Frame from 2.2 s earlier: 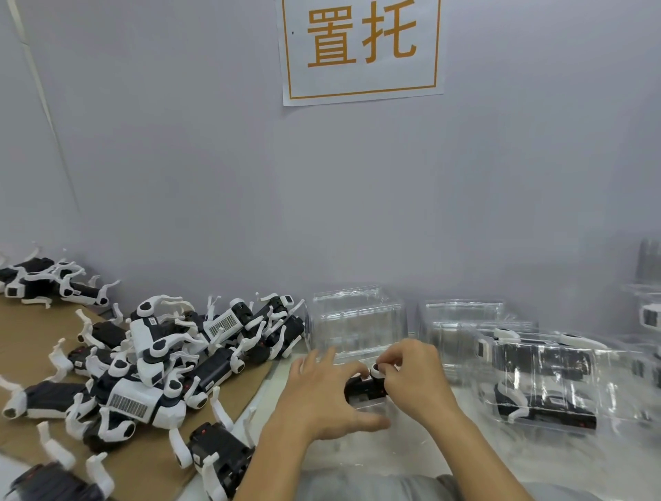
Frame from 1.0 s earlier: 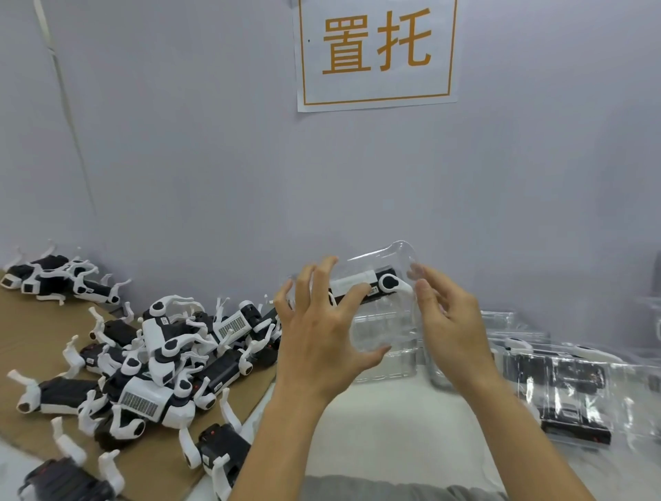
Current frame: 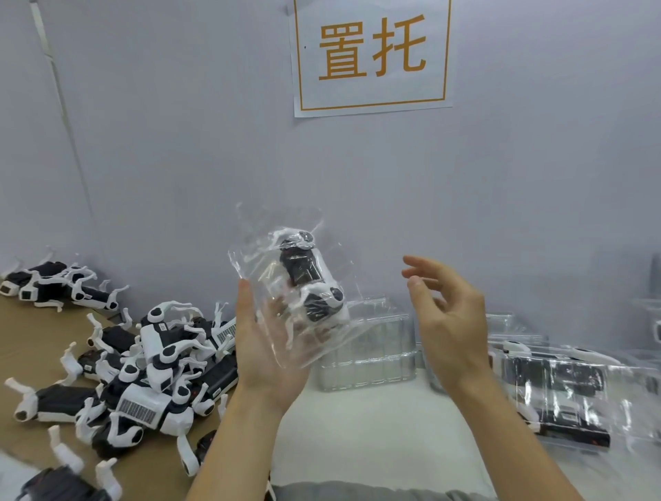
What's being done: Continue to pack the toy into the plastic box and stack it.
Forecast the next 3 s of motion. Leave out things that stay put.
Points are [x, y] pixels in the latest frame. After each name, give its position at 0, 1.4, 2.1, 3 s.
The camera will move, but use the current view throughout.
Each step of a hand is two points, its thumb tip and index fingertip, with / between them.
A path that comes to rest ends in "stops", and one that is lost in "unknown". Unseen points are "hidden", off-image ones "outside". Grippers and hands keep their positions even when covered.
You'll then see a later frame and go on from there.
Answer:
black and white toy robot dog: [308, 277] [336, 286] [348, 299] [375, 367]
clear plastic tray: [297, 286] [323, 289] [341, 306] [375, 382]
left hand: [259, 273]/[309, 270] [282, 274]/[329, 283] [320, 281]/[343, 288] [402, 407]/[376, 320]
right hand: [412, 279]/[401, 260] [363, 292]/[354, 265] [381, 286]/[369, 257] [392, 350]/[406, 313]

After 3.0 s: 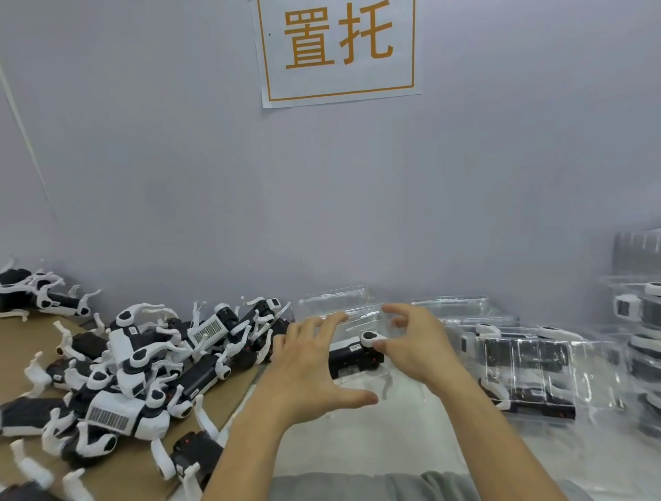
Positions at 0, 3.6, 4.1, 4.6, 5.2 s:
clear plastic tray: hidden hidden [356, 319] [344, 280] [341, 287]
nested clear plastic trays: [336, 307] [336, 307] [356, 322] [346, 283] [343, 289]
left hand: [377, 395]/[350, 311] [426, 356]/[425, 338] [345, 335]/[331, 335] [328, 299]/[319, 295] [327, 290]/[320, 300]
right hand: [368, 340]/[382, 302] [389, 242]/[370, 227] [396, 302]/[380, 290] [359, 336]/[356, 341] [344, 305]/[338, 314]

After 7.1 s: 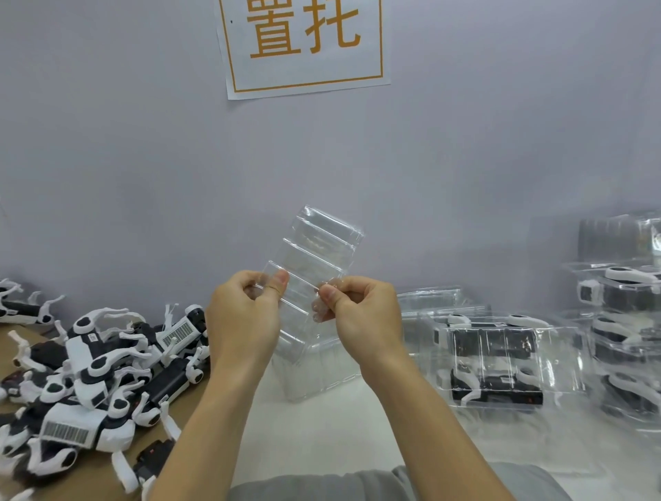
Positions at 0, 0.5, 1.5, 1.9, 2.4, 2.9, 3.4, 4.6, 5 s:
clear plastic tray: [310, 277] [303, 269] [313, 280] [240, 249] [194, 233] [228, 247] [251, 252] [329, 409] [329, 409]
nested clear plastic trays: [312, 279] [314, 270] [316, 280] [326, 280] [300, 255] [296, 305] stops
stack of clear plastic trays: [320, 370] [320, 370] [320, 370] [320, 370] [320, 370] [310, 360] [291, 353] stops
left hand: [280, 264]/[279, 281] [257, 255]/[260, 272] [322, 291]/[277, 246] [259, 268]/[200, 237] [233, 255]/[164, 234] [258, 269]/[198, 236] [272, 278]/[217, 237] [340, 421]/[330, 382] [204, 368]/[187, 379]
right hand: [323, 289]/[316, 293] [334, 286]/[323, 291] [329, 286]/[318, 281] [349, 288]/[339, 276] [338, 293]/[339, 283] [333, 349]/[328, 363] [310, 380]/[285, 364] [348, 378]/[329, 359] [341, 347]/[328, 340]

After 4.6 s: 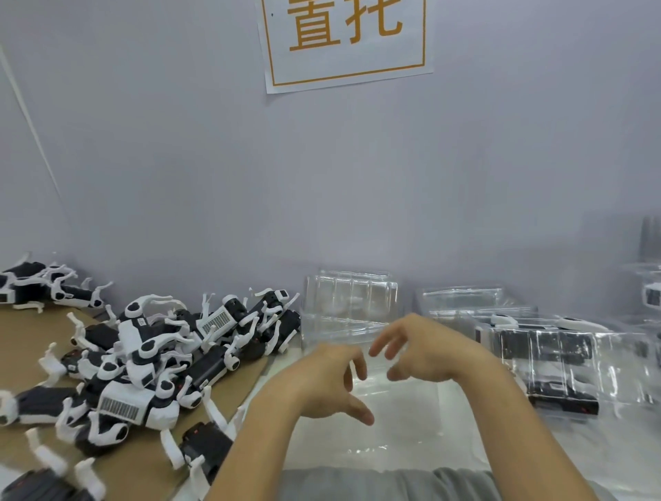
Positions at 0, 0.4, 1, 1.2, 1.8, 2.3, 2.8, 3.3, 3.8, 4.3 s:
black and white toy robot dog: [209, 448] [209, 448] [219, 416] [250, 351] [370, 293] [391, 289] [363, 266] [349, 287] [352, 302] [377, 309]
left hand: [378, 417]/[367, 377] [243, 356]/[227, 365] [218, 351]/[236, 344] [241, 308]/[261, 298] [317, 250]/[320, 247] [366, 283]/[360, 260] [354, 272]/[355, 254] [294, 260]/[333, 298] [322, 264]/[338, 284] [314, 345]/[320, 335]
right hand: [385, 374]/[366, 353] [378, 342]/[365, 335] [370, 328]/[356, 327] [332, 324]/[324, 310] [345, 294]/[345, 271] [381, 258]/[382, 254] [381, 264]/[366, 256] [340, 307]/[345, 260] [347, 308]/[351, 286] [384, 319]/[373, 303]

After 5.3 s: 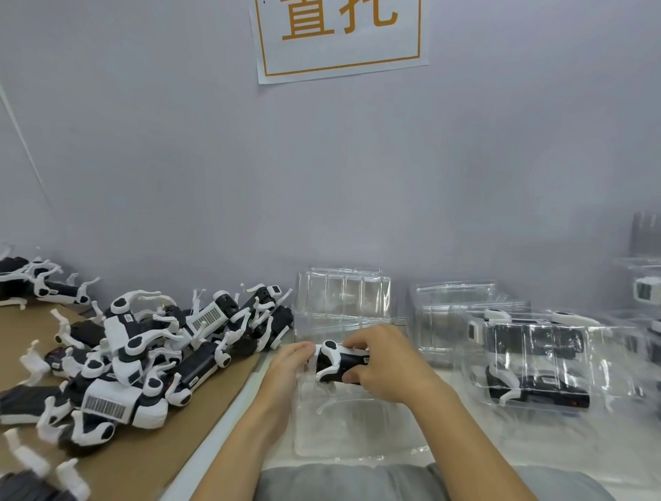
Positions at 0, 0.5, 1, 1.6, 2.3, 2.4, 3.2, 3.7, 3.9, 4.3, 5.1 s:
black and white toy robot dog: [347, 363] [345, 365] [346, 369] [346, 380] [336, 382] [335, 383] [349, 378] [335, 375] [327, 373] [330, 373] [335, 368]
clear plastic tray: [358, 405] [358, 407] [357, 407] [356, 410] [354, 411] [352, 412] [354, 407] [337, 404] [329, 403] [335, 402] [335, 397]
left hand: [313, 346]/[319, 348] [315, 347]/[320, 350] [314, 354]/[319, 353] [318, 371]/[319, 355] [311, 380]/[318, 358] [311, 380]/[318, 357] [304, 374]/[311, 354] [288, 365]/[293, 346] [284, 335]/[285, 324] [380, 365]/[372, 359] [362, 377]/[338, 350]
right hand: [340, 374]/[338, 354] [343, 373]/[338, 351] [342, 381]/[334, 362] [347, 386]/[343, 380] [318, 378]/[312, 368] [321, 385]/[311, 375] [371, 365]/[365, 350] [362, 350]/[351, 341] [370, 343]/[364, 333] [377, 338]/[374, 340] [375, 337]/[374, 340]

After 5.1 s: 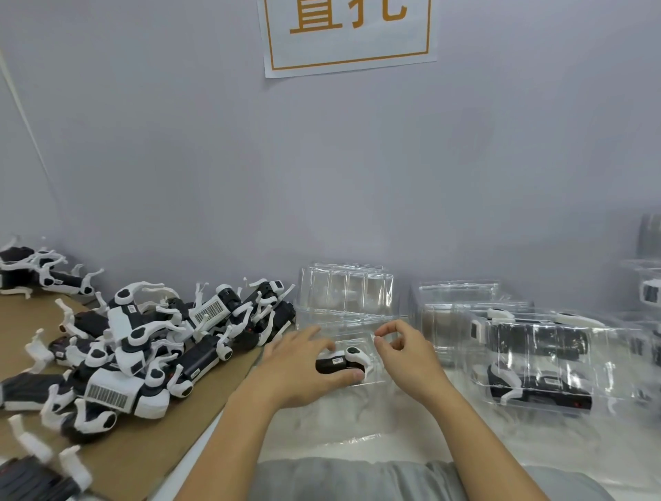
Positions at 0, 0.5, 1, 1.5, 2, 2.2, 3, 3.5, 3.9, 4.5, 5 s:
black and white toy robot dog: [336, 364] [336, 367] [336, 344] [298, 267] [269, 263] [272, 263] [318, 279] [321, 280] [320, 278] [312, 264] [322, 272]
clear plastic tray: [336, 393] [334, 392] [336, 369] [276, 260] [252, 271] [254, 271] [301, 285] [305, 289] [306, 286] [297, 269] [312, 282]
left hand: [363, 373]/[340, 346] [355, 420]/[338, 356] [363, 383]/[346, 336] [255, 256]/[297, 261] [193, 276]/[243, 272] [212, 268]/[272, 266] [264, 272]/[314, 278] [268, 277]/[314, 280] [277, 269]/[320, 274] [282, 256]/[320, 256] [311, 258]/[333, 263]
right hand: [377, 334]/[376, 336] [376, 334]/[375, 335] [409, 302]/[389, 302] [382, 276]/[374, 268] [301, 288]/[297, 274] [309, 295]/[297, 284] [324, 249]/[325, 232] [326, 252]/[322, 234] [329, 245]/[325, 229] [340, 271]/[337, 278] [356, 272]/[352, 272]

